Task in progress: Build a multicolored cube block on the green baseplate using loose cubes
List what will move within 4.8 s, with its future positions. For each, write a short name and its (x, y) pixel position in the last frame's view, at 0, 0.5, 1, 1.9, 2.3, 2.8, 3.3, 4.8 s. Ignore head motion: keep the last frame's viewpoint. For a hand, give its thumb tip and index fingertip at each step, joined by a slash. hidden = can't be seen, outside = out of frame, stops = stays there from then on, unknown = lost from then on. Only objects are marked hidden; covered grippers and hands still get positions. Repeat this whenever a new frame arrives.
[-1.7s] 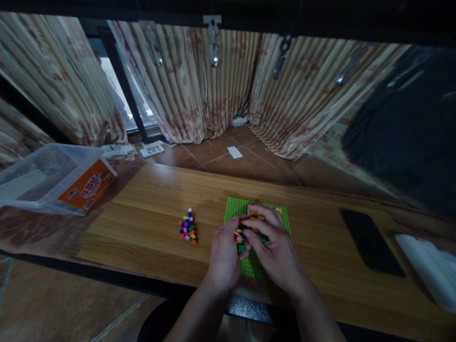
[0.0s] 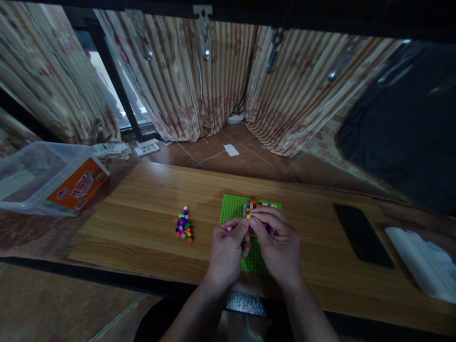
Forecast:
handful of multicolored cubes: (237, 236) (235, 236) (237, 231) (239, 235) (243, 243) (229, 237) (230, 237) (232, 241)
yellow cube: (248, 217) (247, 216) (254, 218) (251, 218) (270, 211) (264, 214) (257, 220) hidden
left hand: (253, 218)/(247, 235) (252, 218)/(246, 237) (258, 218)/(252, 239) (261, 218)/(256, 241) (252, 214)/(251, 229) (233, 210)/(237, 220) (236, 211)/(237, 220) (240, 213)/(241, 223)
right hand: (252, 218)/(248, 219) (253, 217)/(247, 220) (257, 217)/(253, 220) (257, 215)/(254, 224) (271, 210)/(269, 210) (268, 217)/(262, 214) (260, 220)/(257, 221) (258, 212)/(268, 200)

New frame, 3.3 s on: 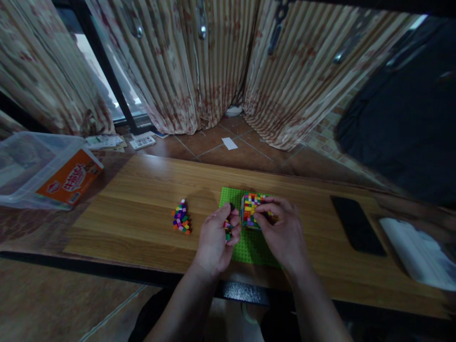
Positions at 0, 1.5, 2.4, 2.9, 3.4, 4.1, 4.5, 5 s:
handful of multicolored cubes: (228, 229) (229, 233) (238, 239) (234, 236) (237, 236) (229, 232) (221, 225) (221, 221)
dark cube: (232, 206) (235, 209) (247, 208) (246, 213) (249, 210) hidden hidden hidden
left hand: (233, 203)/(235, 212) (238, 205)/(239, 216) (248, 212)/(247, 218) (238, 213)/(242, 211) (244, 213)/(245, 217) (233, 209)/(238, 208) (218, 205)/(228, 203) (221, 207)/(225, 210)
right hand: (258, 212)/(255, 213) (256, 204)/(266, 193) (254, 210)/(249, 208) (250, 212)/(247, 212) (252, 208)/(251, 208) (251, 207)/(250, 208) (236, 229)/(231, 222) (228, 232)/(221, 233)

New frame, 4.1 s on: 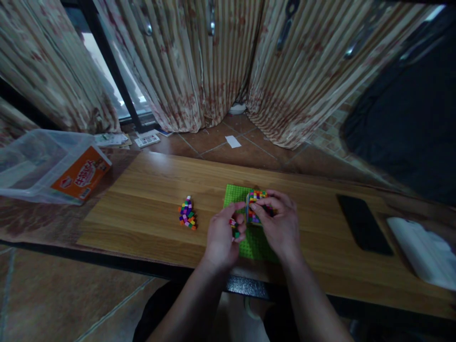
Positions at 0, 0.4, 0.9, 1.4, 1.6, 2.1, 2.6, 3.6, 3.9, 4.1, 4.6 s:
handful of multicolored cubes: (234, 228) (226, 221) (226, 217) (228, 218) (227, 219) (228, 221) (230, 221) (231, 224) stops
green cube: hidden hidden hidden hidden (231, 223) (286, 198) (270, 202) (261, 210) (260, 209) (260, 207) hidden
left hand: (238, 205)/(243, 205) (223, 202)/(234, 199) (227, 203)/(230, 206) (227, 202)/(236, 201) (228, 202)/(236, 202) (224, 203)/(234, 201) (228, 205)/(236, 203) (231, 205)/(240, 205) stops
right hand: (256, 203)/(255, 205) (241, 224)/(237, 217) (233, 227)/(227, 228) (236, 228)/(227, 225) (236, 225)/(229, 222) (290, 197)/(287, 193) (272, 204)/(270, 200) (263, 211)/(262, 208) (263, 210)/(262, 209) (264, 209)/(262, 207) (239, 223)/(231, 215)

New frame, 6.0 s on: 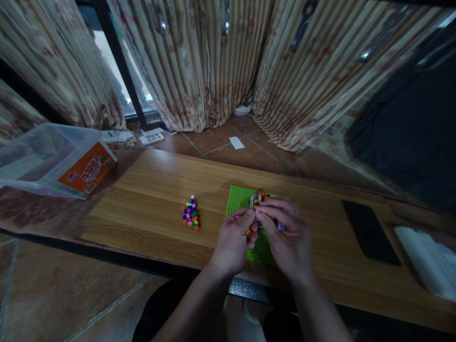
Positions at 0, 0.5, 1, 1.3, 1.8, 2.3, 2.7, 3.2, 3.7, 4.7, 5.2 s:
handful of multicolored cubes: (247, 231) (237, 225) (239, 226) (239, 226) (238, 226) (243, 229) (245, 229) (245, 231) (239, 222) stops
pale pink cube: (255, 210) (266, 208) (259, 217) (260, 217) (260, 217) hidden hidden hidden hidden hidden hidden
green cube: hidden (241, 209) (243, 211) (244, 211) (242, 211) (251, 212) (253, 213) (257, 214) (256, 212) hidden hidden
left hand: (260, 209)/(255, 221) (240, 209)/(244, 213) (243, 209)/(246, 214) (244, 209)/(247, 214) (243, 210)/(246, 214) (253, 211)/(250, 220) (255, 211)/(252, 220) (252, 210)/(253, 218) (256, 213)/(253, 228) (237, 197)/(251, 209) (237, 202)/(250, 210)
right hand: (260, 214)/(254, 211) (269, 210)/(263, 208) (262, 215)/(259, 215) (263, 214)/(260, 215) (264, 214)/(259, 216) (257, 215)/(250, 211) (260, 215)/(254, 214) (261, 214)/(256, 213) (262, 213)/(256, 213) (256, 218)/(250, 213) (244, 224)/(237, 221)

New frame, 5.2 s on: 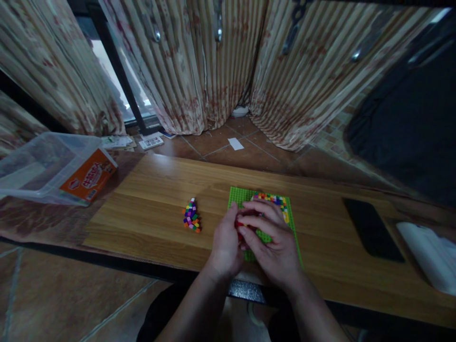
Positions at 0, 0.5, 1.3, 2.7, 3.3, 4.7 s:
red cube: (238, 222) (290, 202) (301, 208) (285, 220) (290, 215) (285, 221)
left hand: (236, 204)/(250, 211) (239, 201)/(250, 211) (243, 204)/(252, 212) (243, 203)/(252, 212) (243, 205)/(252, 212) (248, 205)/(254, 213)
right hand: (244, 226)/(237, 223) (291, 206)/(290, 200) (299, 209)/(297, 207) (286, 225)/(289, 222) (288, 218)/(289, 218) (284, 220)/(288, 220)

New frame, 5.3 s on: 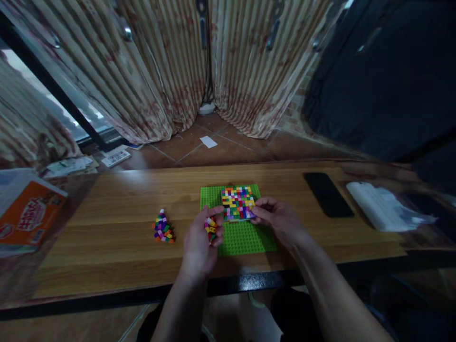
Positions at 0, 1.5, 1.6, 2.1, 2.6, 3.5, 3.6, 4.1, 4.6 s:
handful of multicolored cubes: (210, 228) (225, 237) (225, 237) (218, 234) (215, 233) (214, 231) (214, 232) (214, 231) (220, 236)
pink cube: hidden (238, 217) (237, 218) (259, 199) (260, 196) (249, 209) (249, 209) (250, 208) hidden
left hand: (211, 204)/(223, 209) (238, 215)/(233, 223) (239, 216)/(233, 224) (231, 213)/(228, 220) (228, 211)/(225, 218) (226, 211)/(225, 218) (226, 211)/(225, 218) (226, 212)/(225, 217) (232, 211)/(231, 220)
right hand: (252, 209)/(256, 208) (236, 220)/(234, 214) (236, 221)/(233, 217) (264, 199)/(261, 193) (262, 197)/(259, 196) (250, 211)/(247, 212) (250, 210)/(247, 211) (249, 209)/(251, 209) (246, 212)/(243, 207)

